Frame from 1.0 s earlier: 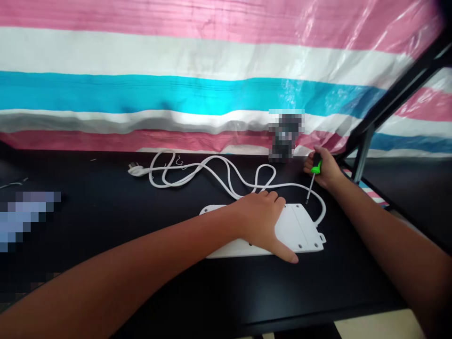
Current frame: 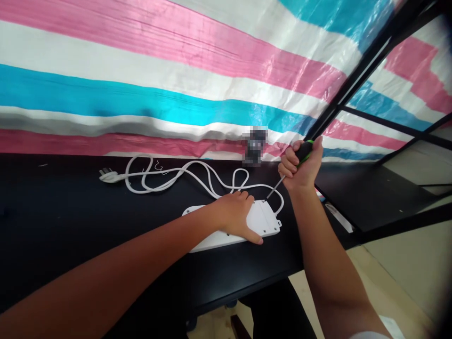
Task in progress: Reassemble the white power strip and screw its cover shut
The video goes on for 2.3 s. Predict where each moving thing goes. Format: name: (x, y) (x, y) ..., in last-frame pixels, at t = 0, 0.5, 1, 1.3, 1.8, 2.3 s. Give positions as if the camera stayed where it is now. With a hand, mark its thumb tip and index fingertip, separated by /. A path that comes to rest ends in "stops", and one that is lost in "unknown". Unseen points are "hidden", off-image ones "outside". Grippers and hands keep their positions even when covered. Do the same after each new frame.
right hand: (321, 131)/(298, 150) (308, 133)/(288, 152) (304, 137)/(286, 145) (310, 137)/(289, 144) (311, 140)/(293, 151) (311, 142)/(294, 152)

